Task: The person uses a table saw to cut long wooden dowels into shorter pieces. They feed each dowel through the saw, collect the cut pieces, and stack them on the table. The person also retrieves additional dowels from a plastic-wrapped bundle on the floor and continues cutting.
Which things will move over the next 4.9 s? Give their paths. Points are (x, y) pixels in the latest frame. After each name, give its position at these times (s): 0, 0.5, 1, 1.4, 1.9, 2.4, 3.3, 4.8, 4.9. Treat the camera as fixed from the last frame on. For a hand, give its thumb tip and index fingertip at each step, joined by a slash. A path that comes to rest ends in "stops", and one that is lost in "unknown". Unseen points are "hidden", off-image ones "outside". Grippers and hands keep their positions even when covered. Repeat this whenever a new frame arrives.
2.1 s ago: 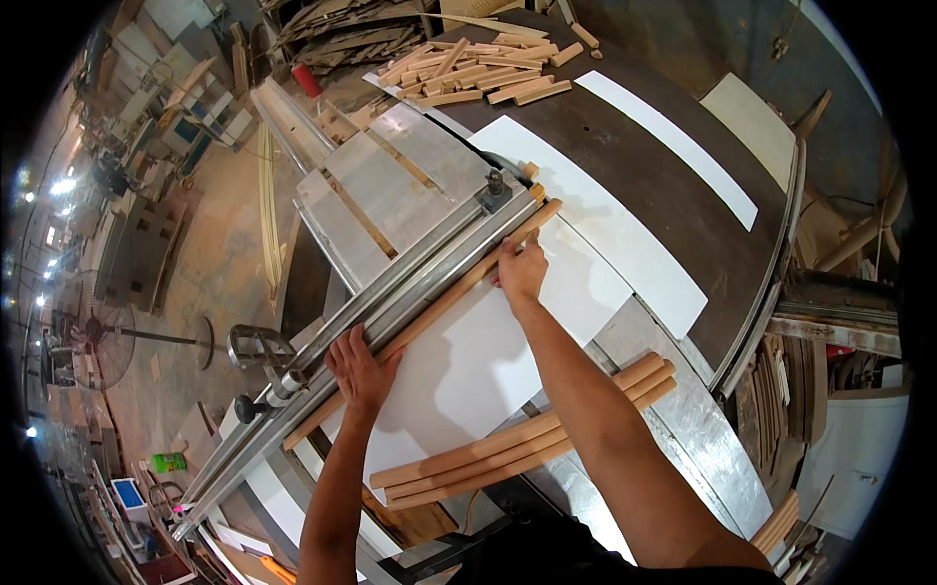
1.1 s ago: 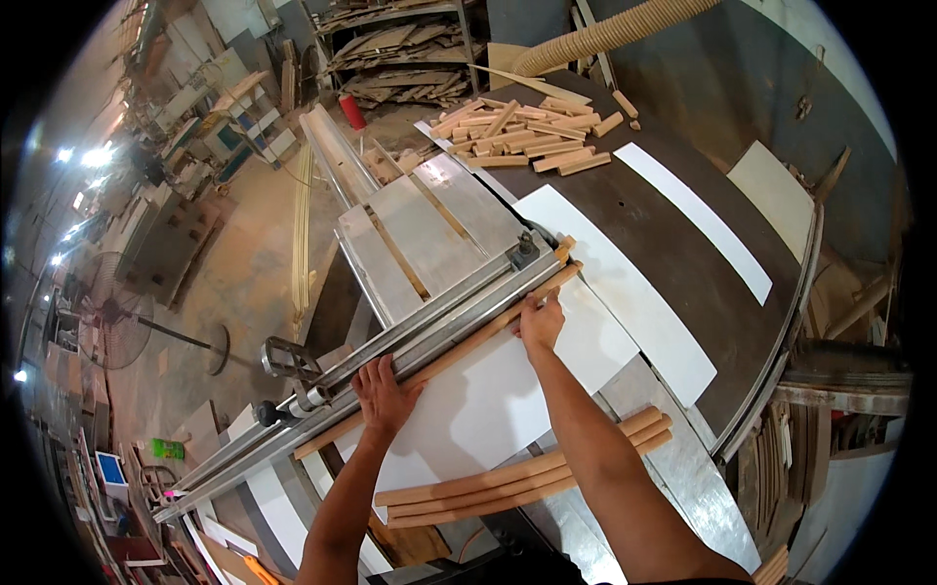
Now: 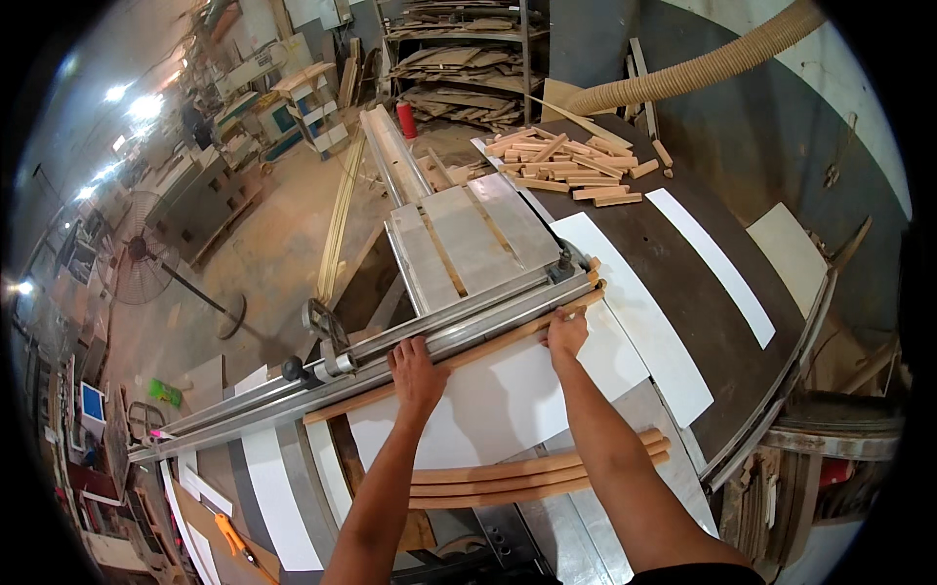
wooden dowel: (461, 360) (457, 366) (464, 406) (506, 411) (764, 259) (579, 362) (532, 353) (505, 350) (507, 350)
metal flip stop: (325, 329) (325, 329) (325, 329) (325, 329) (321, 323) (322, 335) (336, 398) stops
left hand: (446, 369)/(422, 341) (452, 373)/(427, 343) (458, 421)/(458, 401) (500, 424)/(499, 403) (332, 305)/(307, 294) (342, 357)/(317, 347) (456, 396)/(452, 373) (446, 381)/(427, 342) (445, 382)/(427, 342)
right hand: (558, 310)/(581, 304) (567, 314)/(591, 308) (587, 356)/(598, 353) (599, 352)/(588, 360) (795, 166)/(771, 179) (521, 386)/(534, 369) (489, 383)/(487, 366) (554, 329)/(561, 331) (553, 329)/(561, 331)

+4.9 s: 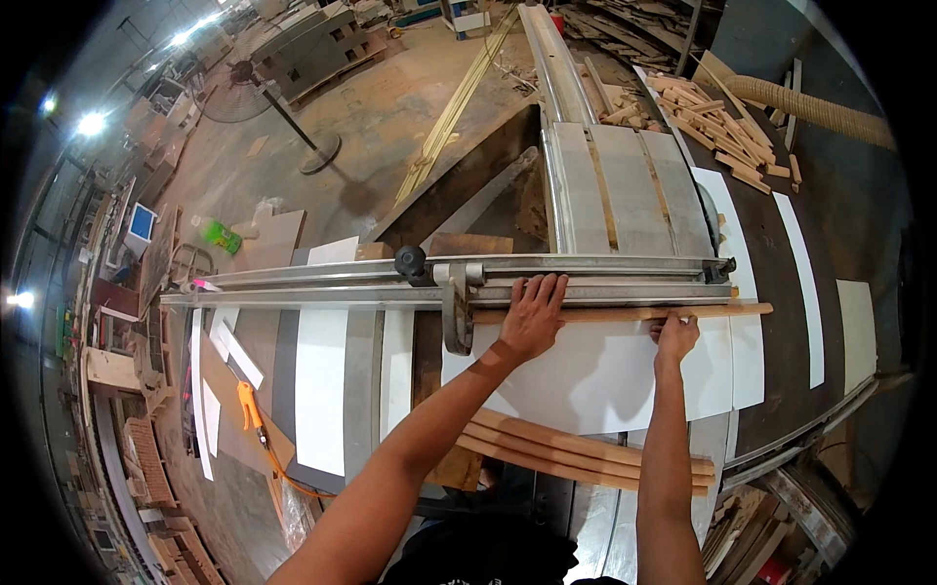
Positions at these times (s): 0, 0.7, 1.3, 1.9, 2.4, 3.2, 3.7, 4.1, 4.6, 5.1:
wooden dowel: (630, 313) (634, 313) (640, 310) (642, 308) (642, 307) (626, 307) (617, 303) (612, 305) (612, 306) (606, 325)
sliding saw table with fence: (564, 278) (594, 282) (598, 279) (602, 274) (602, 275) (601, 274) (600, 272) (594, 272) (591, 275) (586, 294)
left hand: (562, 322)/(564, 277) (616, 322)/(603, 275) (611, 320)/(601, 274) (609, 319)/(600, 272) (608, 318)/(598, 272) (606, 318)/(598, 272) (612, 311)/(601, 274) (615, 312)/(606, 274) (615, 314)/(606, 274) (592, 348)/(599, 314)
right hand: (672, 309)/(677, 314) (666, 309)/(680, 310) (683, 304)/(703, 309) (682, 302)/(702, 306) (685, 301)/(700, 303) (683, 299)/(702, 304) (684, 294)/(700, 298) (685, 298)/(705, 301) (686, 300)/(694, 305) (679, 340)/(696, 340)

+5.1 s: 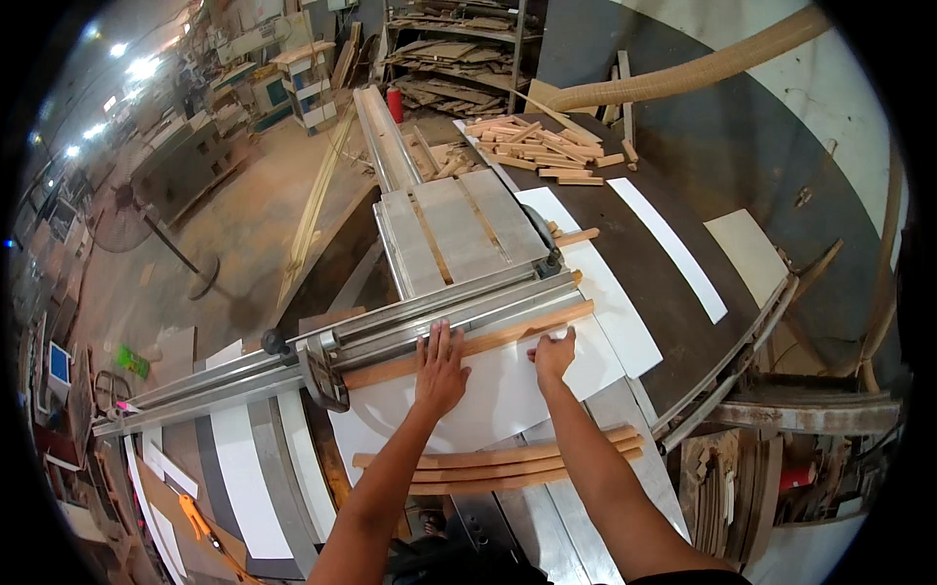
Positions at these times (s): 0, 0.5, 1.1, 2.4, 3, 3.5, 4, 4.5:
wooden dowel: (471, 345) (503, 413) (499, 438) outside (599, 579) (597, 578) outside outside
bunch of three short dowels: (501, 468) (501, 468) (497, 474) outside outside outside outside outside
sliding saw table with fence: (432, 319) (462, 331) stops
left hand: (465, 367)/(457, 336) (478, 428)/(479, 413) (483, 477)/(478, 433) outside outside outside outside outside
right hand: (546, 332)/(565, 327) (613, 402)/(633, 397) (625, 437)/(629, 436) outside outside outside outside outside

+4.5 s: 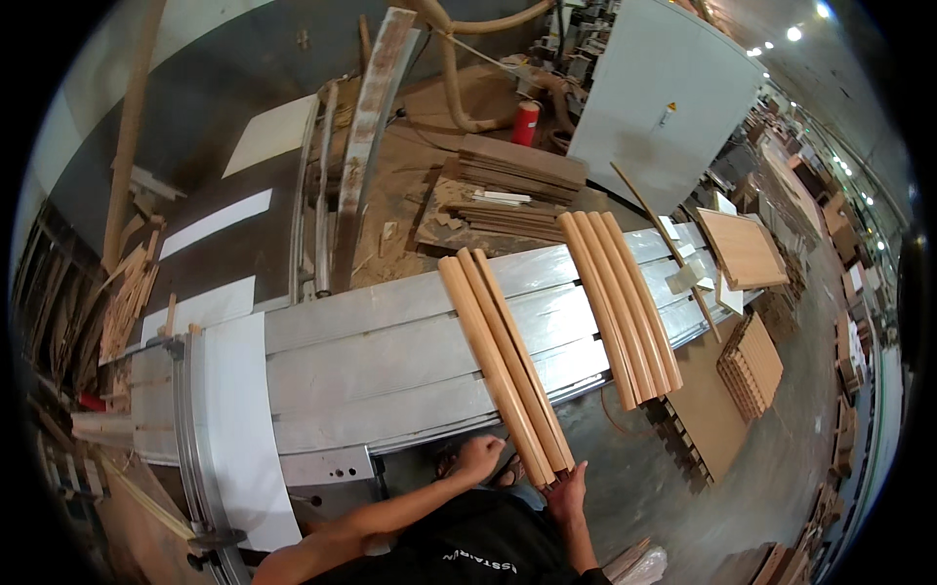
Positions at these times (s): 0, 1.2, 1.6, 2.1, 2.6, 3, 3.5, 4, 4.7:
wooden dowel: (493, 373) (550, 326) (551, 320) (562, 310) (560, 301) hidden hidden hidden hidden
bunch of three short dowels: (520, 366) (575, 321) (576, 315) (581, 308) (576, 300) hidden hidden hidden hidden
left hand: (503, 441)/(499, 444) (553, 333)/(540, 309) (557, 332)/(543, 308) (556, 329)/(551, 296) (555, 298)/(545, 280) (658, 446)/(664, 437) (614, 451)/(611, 442) (714, 489)/(709, 485) (698, 537)/(694, 532)
right hand: (588, 461)/(560, 455) (636, 411)/(606, 392) (643, 401)/(618, 386) (643, 399)/(621, 383) (642, 428)/(630, 421) (539, 571)/(521, 575) (574, 580)/(564, 573) (623, 579)/(610, 575) outside

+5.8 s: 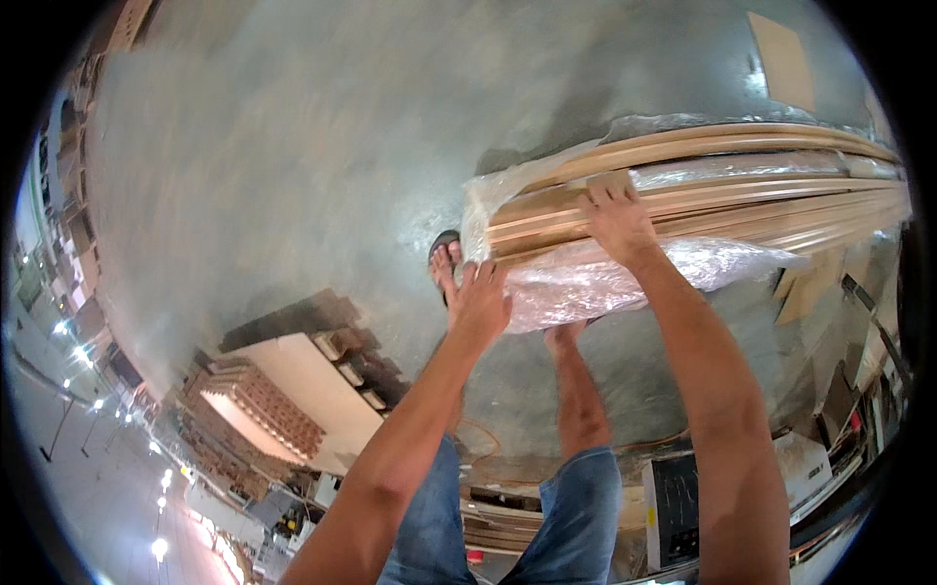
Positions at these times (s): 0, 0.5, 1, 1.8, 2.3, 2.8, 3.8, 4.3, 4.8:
long wooden dowel: (717, 199) (809, 269) (749, 372) hidden hidden outside outside outside (765, 556)
left hand: (506, 301)/(499, 266) (386, 388)/(421, 379) (240, 480)/(263, 478) (156, 338)/(162, 333) unknown
right hand: (582, 226)/(578, 196) (519, 367)/(522, 342) (417, 515)/(412, 499) unknown

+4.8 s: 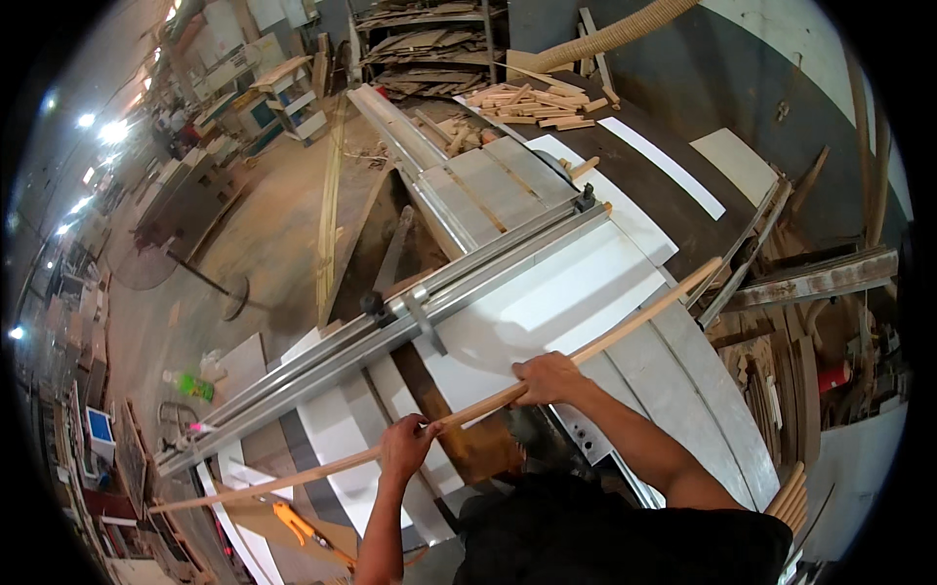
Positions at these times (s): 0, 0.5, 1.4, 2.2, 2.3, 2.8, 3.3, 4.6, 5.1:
long wooden dowel: (439, 426) (448, 394) (436, 376) (439, 345) (441, 344) (443, 332) (446, 324) (449, 308) (450, 306)
metal flip stop: (425, 322) (411, 310) (388, 271) stops
sliding saw table with fence: (498, 263) (498, 263) (498, 263) (498, 263) (498, 263) (495, 251) (493, 246) (493, 236) (490, 236)
left hand: (438, 427)/(422, 422) (425, 296)/(386, 281) (428, 405)/(401, 393) (484, 329)/(463, 285) (485, 326)/(463, 282) (483, 313)/(465, 281) (477, 312)/(456, 279) (468, 303)/(449, 272) (466, 303)/(449, 270)
right hand: (517, 407)/(524, 379) (497, 376)/(500, 367) (556, 308)/(571, 281) (578, 256)/(594, 248) (568, 259)/(581, 254) (569, 248)/(588, 246) (565, 244)/(582, 239) (555, 235)/(572, 232) (555, 232)/(573, 229)

